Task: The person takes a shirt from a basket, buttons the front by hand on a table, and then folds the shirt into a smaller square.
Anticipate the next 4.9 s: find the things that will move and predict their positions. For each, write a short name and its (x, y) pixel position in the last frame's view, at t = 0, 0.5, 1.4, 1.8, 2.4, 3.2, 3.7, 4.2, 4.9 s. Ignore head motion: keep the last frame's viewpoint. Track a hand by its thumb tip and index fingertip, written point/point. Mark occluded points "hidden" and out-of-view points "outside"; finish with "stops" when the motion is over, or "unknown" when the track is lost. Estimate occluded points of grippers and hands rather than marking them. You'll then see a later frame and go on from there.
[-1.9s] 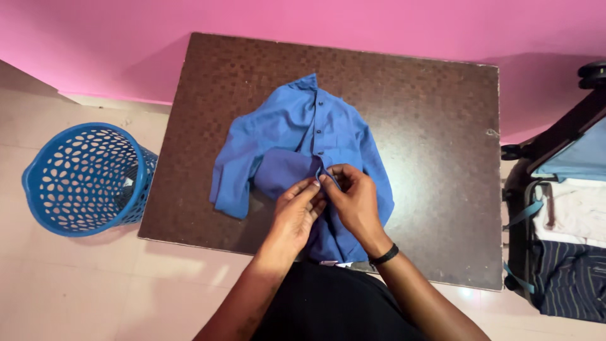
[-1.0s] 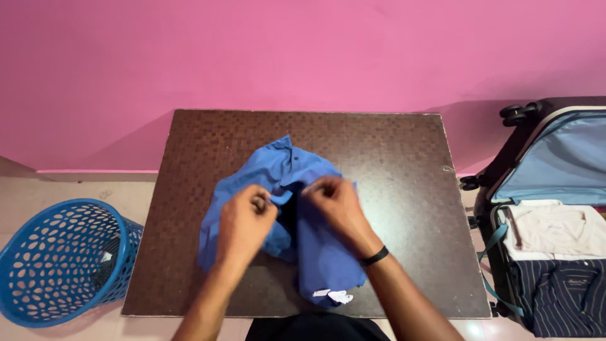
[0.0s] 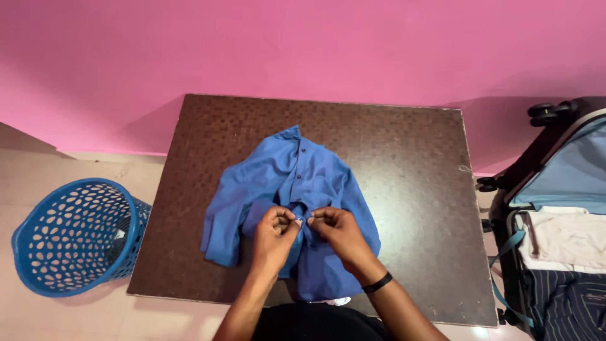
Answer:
left hand: (298, 221)/(292, 219) (308, 221)/(300, 219) (310, 228)/(298, 230) (310, 227)/(296, 232) (311, 228)/(294, 237) (310, 229)/(295, 237) (312, 229)/(301, 233) (313, 226)/(299, 225) (315, 227)/(299, 226)
right hand: (310, 221)/(307, 218) (320, 223)/(324, 219) (320, 226)/(319, 223) (322, 231)/(319, 228) (321, 233)/(321, 228) (322, 233)/(320, 228) (324, 232)/(322, 230) (321, 230)/(324, 225) (328, 227)/(323, 225)

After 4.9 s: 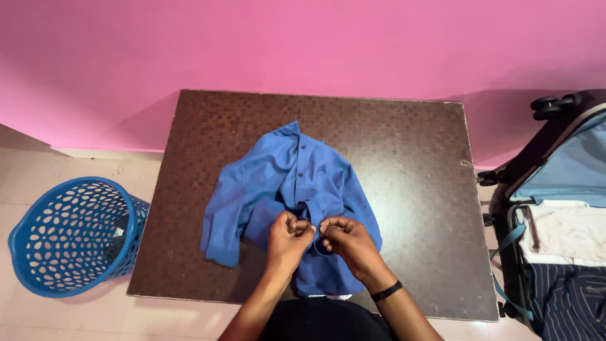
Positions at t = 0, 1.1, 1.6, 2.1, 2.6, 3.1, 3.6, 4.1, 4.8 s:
left hand: (313, 229)/(296, 228) (304, 256)/(298, 250) (265, 122)/(257, 111) (293, 233)/(300, 232) (296, 230)/(301, 229) (308, 238)/(308, 231) (311, 221)/(306, 220) (314, 216)/(311, 216) (317, 227)/(318, 226)
right hand: (326, 230)/(321, 227) (334, 262)/(337, 246) (347, 115)/(349, 125) (305, 241)/(308, 240) (306, 235)/(305, 235) (315, 232)/(325, 230) (341, 223)/(337, 224) (344, 223)/(340, 223) (321, 228)/(325, 226)

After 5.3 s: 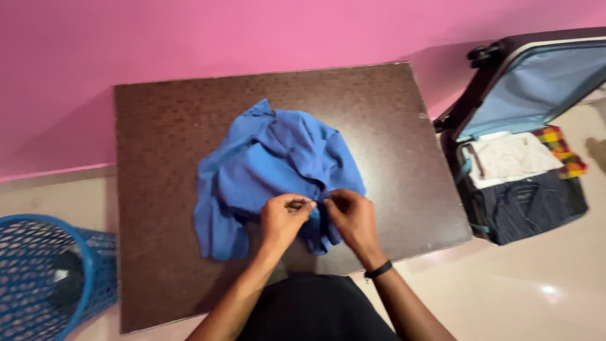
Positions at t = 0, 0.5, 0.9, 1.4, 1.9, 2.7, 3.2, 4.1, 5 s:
blue button-up shirt: (278, 176) (277, 178) (277, 167) (286, 182) (287, 170) (279, 172) (277, 171) (276, 174) (288, 192)
left hand: (313, 203)/(309, 201) (309, 203)/(306, 204) (309, 181)/(306, 180) (302, 149)/(298, 146) (315, 169)/(308, 171) (313, 171)/(310, 172) (314, 177)/(310, 179) (317, 184)/(313, 189) (280, 237)/(276, 207)
right hand: (327, 202)/(330, 198) (318, 206)/(321, 201) (321, 179)/(320, 180) (311, 150)/(308, 154) (318, 172)/(320, 168) (320, 178)/(321, 174) (322, 182)/(323, 176) (327, 184)/(324, 182) (305, 229)/(312, 202)

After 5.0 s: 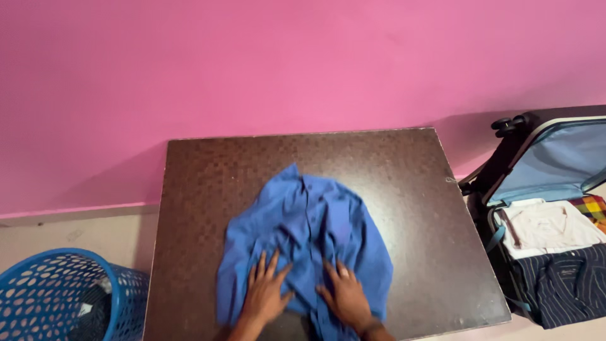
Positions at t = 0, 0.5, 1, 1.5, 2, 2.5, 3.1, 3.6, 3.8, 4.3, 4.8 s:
blue button-up shirt: (303, 248) (291, 262) (304, 246) (294, 252) (366, 234) (369, 203) (413, 120) (491, 89) (454, 96) (462, 108) (434, 122)
left hand: (293, 294)/(290, 263) (265, 215)/(255, 199) (285, 245)/(292, 233) (300, 209)/(292, 196) (376, 154)/(354, 147) outside outside unknown
right hand: (318, 288)/(326, 260) (314, 219)/(320, 193) (354, 261)/(347, 250) (330, 222)/(335, 218) (401, 234)/(391, 221) (417, 167)/(409, 144) (534, 145)/(533, 99) outside outside outside (582, 135)/(581, 62)

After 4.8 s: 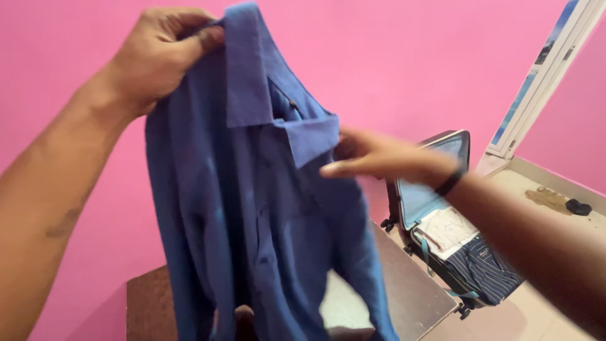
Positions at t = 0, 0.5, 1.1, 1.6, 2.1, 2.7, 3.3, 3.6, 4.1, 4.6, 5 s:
blue button-up shirt: (260, 199) (295, 193) (288, 172) (350, 208) (392, 129) (323, 261) (298, 290) (309, 307) (293, 320) (301, 324) (300, 321)
left hand: (222, 35)/(232, 40) (195, 54)/(198, 50) (232, 67)/(229, 62) (245, 92)/(247, 91) (245, 106)/(250, 101) (219, 279)/(226, 280) outside/(257, 337) outside outside outside outside/(270, 328)
right hand: (336, 172)/(323, 142) (396, 118)/(402, 112) (414, 164)/(408, 150) (451, 114)/(447, 107) (469, 163)/(465, 147) (349, 340)/(342, 329) outside (332, 340)/(335, 322) (403, 301)/(413, 294) (414, 296)/(414, 292) (335, 297)/(332, 274)

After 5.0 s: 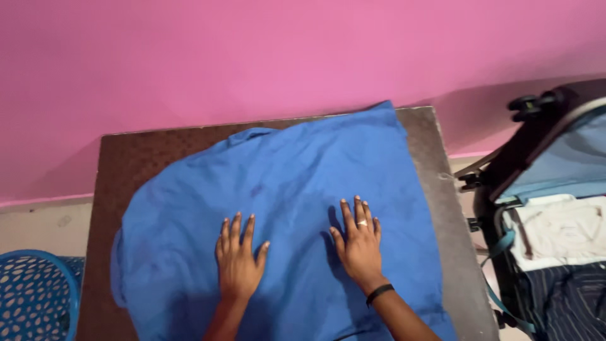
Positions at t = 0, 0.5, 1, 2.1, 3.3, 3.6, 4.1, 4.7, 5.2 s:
blue button-up shirt: (284, 237) (289, 221) (272, 213) (280, 232) (289, 242) (285, 249) (283, 252) (274, 250) (277, 252)
left hand: (266, 250)/(249, 227) (273, 232)/(261, 206) (302, 242)/(293, 211) (192, 168)/(189, 168) (261, 286)/(265, 273) (214, 286)/(215, 278) (213, 209)/(213, 192) (227, 197)/(233, 182) (200, 212)/(206, 208)
right hand: (338, 231)/(350, 204) (386, 125)/(399, 122) (368, 60)/(376, 54) (384, 143)/(398, 141) (247, 231)/(251, 223) (335, 268)/(326, 255) (289, 179)/(284, 174) (321, 253)/(336, 233) (366, 224)/(374, 215)

